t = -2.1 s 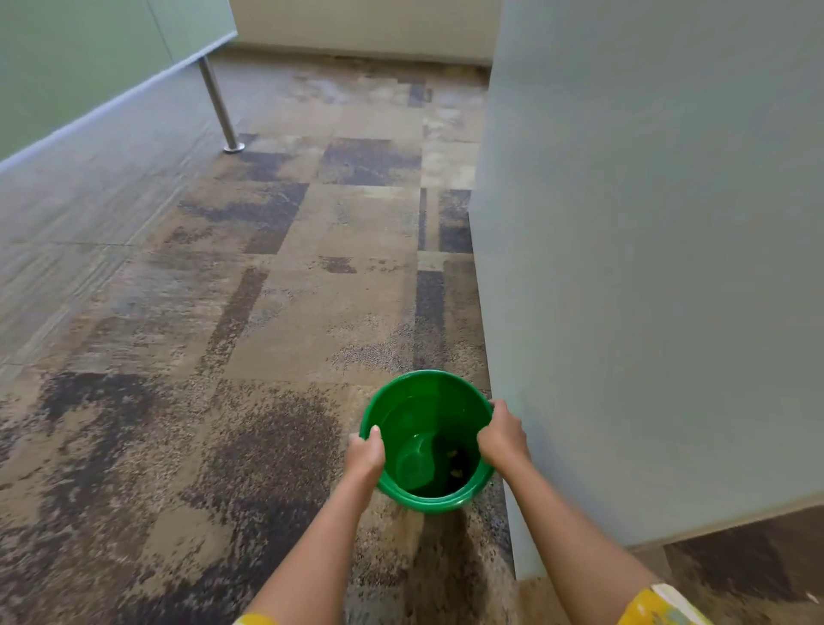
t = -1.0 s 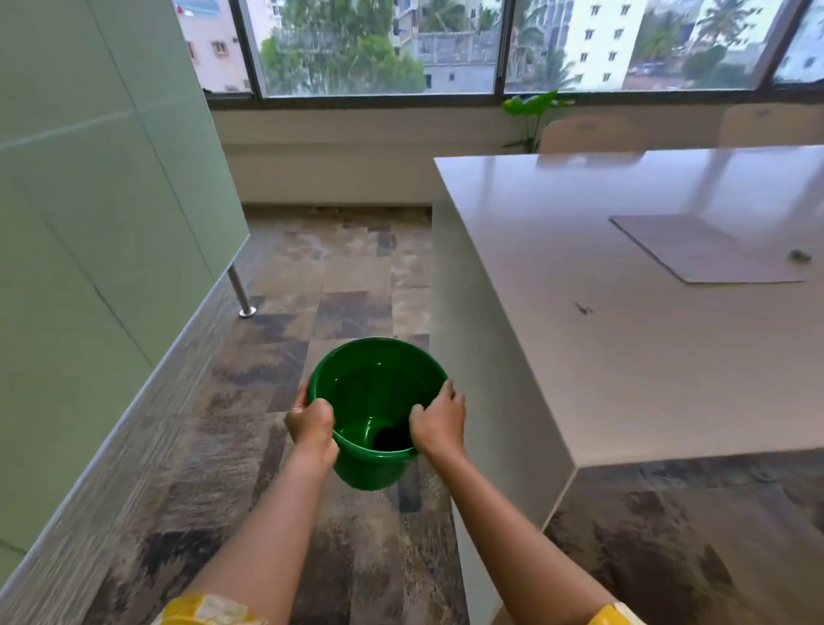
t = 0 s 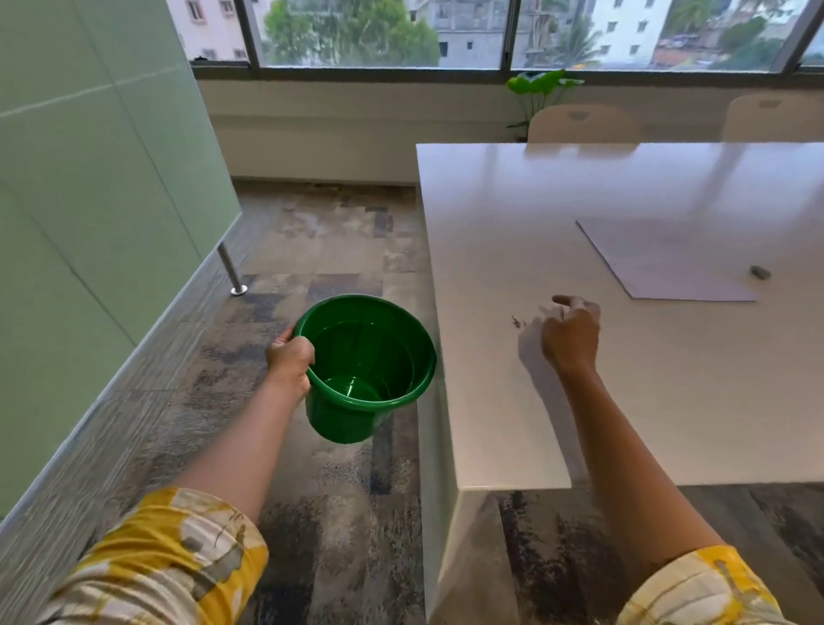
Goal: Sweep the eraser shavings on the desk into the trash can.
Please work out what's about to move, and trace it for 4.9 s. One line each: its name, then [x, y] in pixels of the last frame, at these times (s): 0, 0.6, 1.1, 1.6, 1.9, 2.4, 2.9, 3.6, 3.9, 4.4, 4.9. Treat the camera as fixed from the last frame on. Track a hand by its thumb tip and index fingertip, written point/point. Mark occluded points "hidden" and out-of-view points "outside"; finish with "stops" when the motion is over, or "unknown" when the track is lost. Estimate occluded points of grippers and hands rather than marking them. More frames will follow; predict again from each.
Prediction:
eraser shavings: [518, 322] [481, 325] [448, 327] hidden hidden hidden hidden hidden hidden hidden hidden
left hand: [310, 367]/[315, 323] [312, 361]/[321, 316] [311, 362]/[316, 317] [310, 365]/[319, 317] [312, 363]/[320, 316] [310, 362]/[320, 317] [316, 332]/[318, 317] [311, 328]/[318, 324] stops
right hand: [560, 309]/[555, 303] [455, 305]/[505, 294] [370, 306]/[428, 303] [365, 362]/[365, 351] [373, 357]/[370, 360] [373, 349]/[345, 315] [521, 299]/[568, 297] [410, 310]/[463, 289] [368, 310]/[422, 301] [341, 364]/[352, 359] [354, 341]/[365, 309]

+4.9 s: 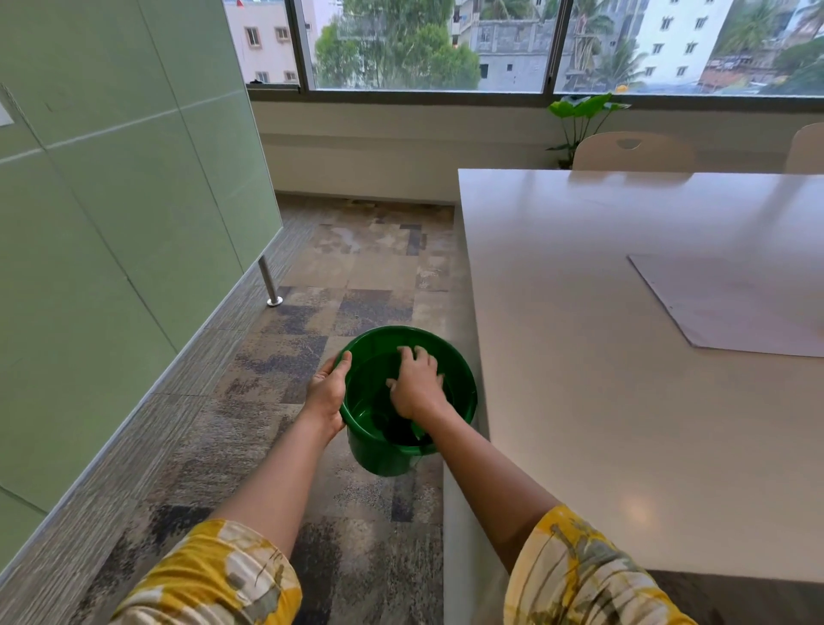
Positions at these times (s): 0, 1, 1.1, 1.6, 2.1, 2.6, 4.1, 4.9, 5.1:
green plastic trash can: [402, 397] [403, 404] [402, 405] [399, 415] [403, 410] [401, 411] [402, 404] [400, 406] [398, 418]
left hand: [350, 359]/[356, 354] [349, 367]/[355, 361] [349, 368]/[355, 362] [345, 383]/[349, 377] [347, 378]/[351, 370] [346, 382]/[350, 373] [349, 373]/[354, 364] [347, 376]/[354, 370] [348, 385]/[353, 379]
right hand: [393, 375]/[405, 342] [458, 349]/[502, 331] [430, 356]/[475, 334] [410, 353]/[413, 381] [521, 341]/[533, 327] [540, 361]/[605, 361] [538, 364]/[607, 359] [396, 380]/[404, 375] [390, 379]/[396, 399]

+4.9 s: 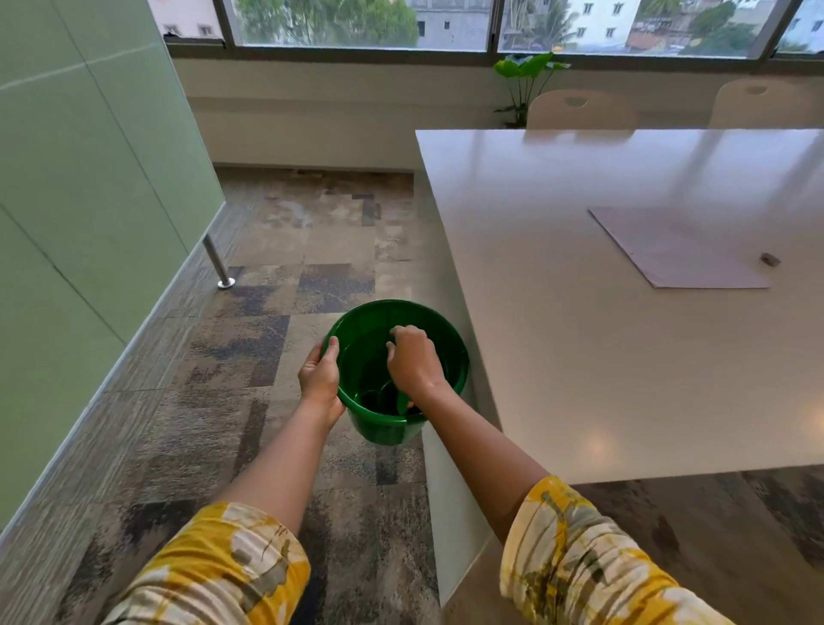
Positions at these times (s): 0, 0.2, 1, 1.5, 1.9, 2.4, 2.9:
green plastic trash can: [391, 369] [391, 380] [358, 422] [358, 464] [361, 484] [366, 509] [382, 541]
left hand: [336, 344]/[340, 338] [337, 353]/[341, 347] [298, 403]/[300, 396] [299, 450]/[297, 443] [312, 474]/[309, 468] [330, 507]/[325, 498] [352, 540]/[350, 531]
right hand: [387, 343]/[393, 338] [381, 343]/[389, 362] [401, 392]/[424, 386] [411, 454]/[416, 446] [415, 477]/[416, 469] [408, 504]/[414, 495] [415, 547]/[420, 535]

